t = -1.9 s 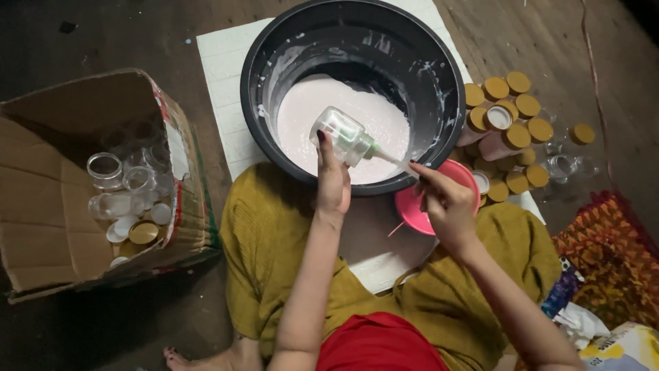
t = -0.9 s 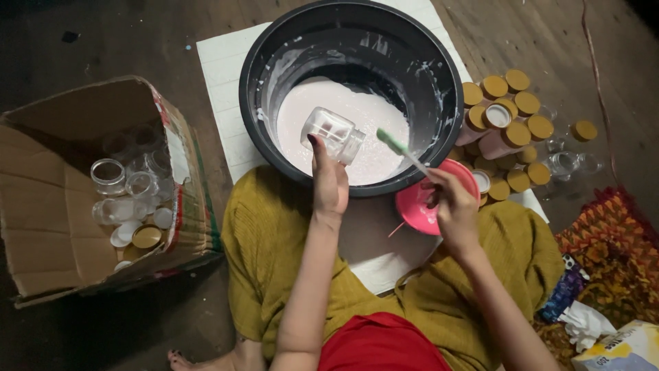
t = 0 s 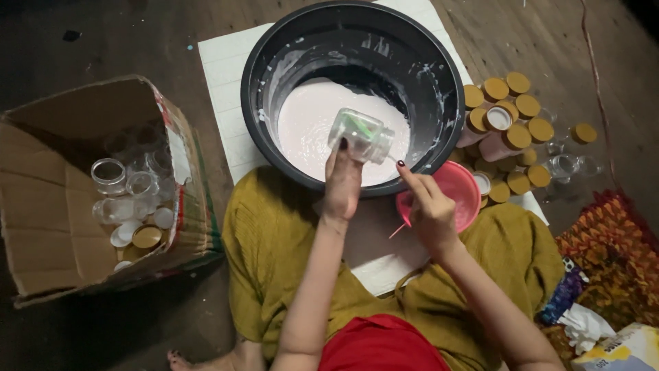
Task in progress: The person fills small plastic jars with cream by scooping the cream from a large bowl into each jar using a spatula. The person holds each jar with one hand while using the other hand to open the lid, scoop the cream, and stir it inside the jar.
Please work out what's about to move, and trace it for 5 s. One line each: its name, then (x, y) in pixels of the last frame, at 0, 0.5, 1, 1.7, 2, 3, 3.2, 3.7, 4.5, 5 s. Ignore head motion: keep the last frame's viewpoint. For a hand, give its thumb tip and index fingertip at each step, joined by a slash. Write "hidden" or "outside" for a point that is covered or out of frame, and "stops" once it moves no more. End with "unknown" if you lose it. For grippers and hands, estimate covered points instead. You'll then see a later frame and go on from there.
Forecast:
clear plastic jar: (361, 136) (346, 155) (361, 150) (369, 150) (356, 161) (349, 159) (353, 159) (364, 154) (370, 150) (352, 158)
green-tipped spatula: (385, 154) (370, 178) (385, 169) (390, 164) (381, 181) (371, 181) (371, 181) (388, 167) (390, 163) (373, 180)
left hand: (342, 147)/(351, 128) (334, 150)/(339, 133) (339, 155)/(354, 123) (361, 162)/(360, 121) (340, 171)/(359, 129) (347, 155)/(357, 136) (353, 162)/(344, 136) (347, 161)/(354, 119) (363, 164)/(353, 118) (348, 156)/(336, 134)
right hand: (421, 183)/(397, 166) (408, 191)/(390, 176) (404, 187)/(397, 173) (413, 180)/(411, 173) (395, 196)/(393, 185) (386, 198)/(385, 189) (397, 192)/(393, 193) (408, 184)/(406, 173) (418, 170)/(417, 178) (389, 195)/(387, 184)

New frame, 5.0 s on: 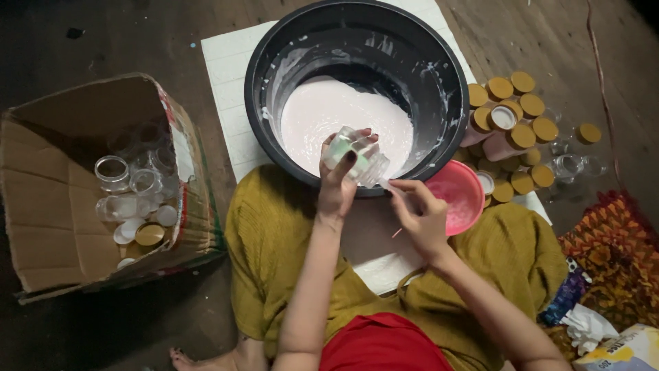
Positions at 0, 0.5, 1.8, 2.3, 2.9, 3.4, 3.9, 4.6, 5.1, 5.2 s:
clear plastic jar: (355, 157) (370, 150) (359, 157) (357, 158) (368, 151) (362, 157) (374, 157) (362, 160) (360, 157) (358, 157)
green-tipped spatula: (376, 178) (387, 170) (389, 175) (382, 177) (392, 163) (381, 181) (394, 173) (380, 184) (387, 169) (387, 169)
left hand: (352, 154)/(339, 132) (364, 163)/(353, 121) (343, 158)/(358, 129) (354, 157)/(353, 127) (361, 161)/(353, 119) (363, 162)/(353, 127) (375, 176)/(364, 125) (368, 156)/(355, 129) (360, 152)/(348, 134) (356, 154)/(341, 137)
right hand: (392, 194)/(390, 183) (413, 185)/(403, 176) (400, 198)/(408, 181) (395, 197)/(395, 184) (413, 181)/(412, 171) (394, 203)/(396, 185) (416, 185)/(407, 181) (388, 206)/(390, 189) (407, 187)/(404, 180) (402, 190)/(406, 180)

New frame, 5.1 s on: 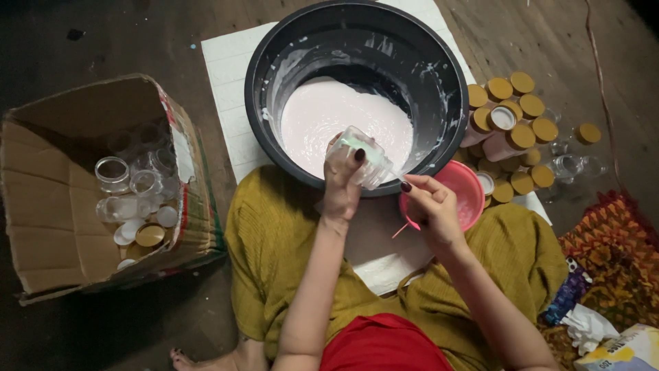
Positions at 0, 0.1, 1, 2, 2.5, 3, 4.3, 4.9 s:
green-tipped spatula: (387, 168) (387, 168) (375, 188) (380, 184) (394, 161) (376, 183) (372, 176) (383, 179)
left hand: (361, 151)/(348, 133) (357, 153)/(341, 136) (357, 154)/(344, 132) (360, 153)/(346, 131) (359, 153)/(341, 117) (355, 153)/(340, 133) (348, 151)/(350, 131) (351, 152)/(346, 127)
right hand: (408, 187)/(404, 179) (403, 190)/(406, 179) (385, 205)/(385, 192) (392, 205)/(390, 186) (408, 180)/(410, 167) (386, 203)/(385, 184) (397, 192)/(386, 184) (391, 201)/(391, 185)

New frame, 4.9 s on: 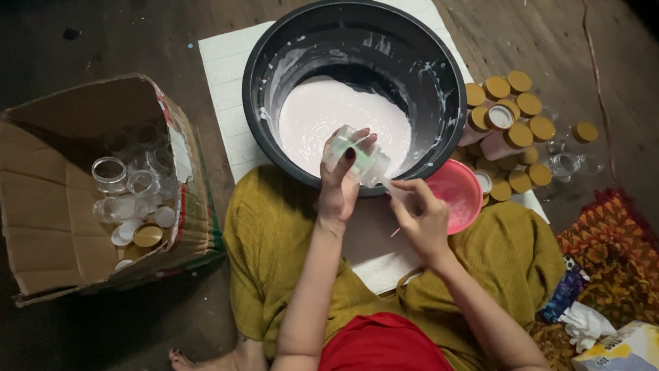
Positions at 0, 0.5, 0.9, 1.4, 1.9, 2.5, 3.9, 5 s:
clear plastic jar: (356, 156) (344, 152) (311, 144) (314, 140) (323, 140) (330, 143) (319, 141) (329, 143)
green-tipped spatula: (382, 179) (373, 179) (401, 165) (396, 176) (382, 176) (377, 156) (399, 170) (393, 167)
left hand: (350, 153)/(345, 128) (331, 139)/(341, 134) (291, 140)/(296, 136) (297, 137)/(302, 127) (304, 135)/(311, 129) (317, 134)/(319, 127) (302, 138)/(304, 122) (315, 139)/(317, 121)
right hand: (390, 201)/(390, 185) (390, 188)/(381, 186) (409, 191)/(416, 175) (417, 198)/(407, 184) (418, 195)/(401, 195) (421, 179)/(399, 164) (419, 189)/(409, 176) (435, 186)/(420, 172)

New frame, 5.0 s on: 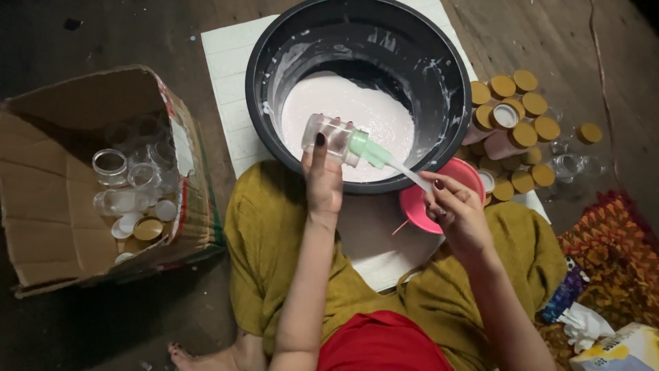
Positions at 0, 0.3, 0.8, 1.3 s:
green-tipped spatula: (396, 166) (374, 176) (383, 166) (389, 168)
left hand: (319, 136)/(321, 117) (325, 140)/(317, 115) (310, 137)/(319, 123) (303, 133)/(319, 132)
right hand: (438, 186)/(423, 171) (419, 195)/(399, 183) (440, 193)/(409, 181) (445, 196)/(413, 184)

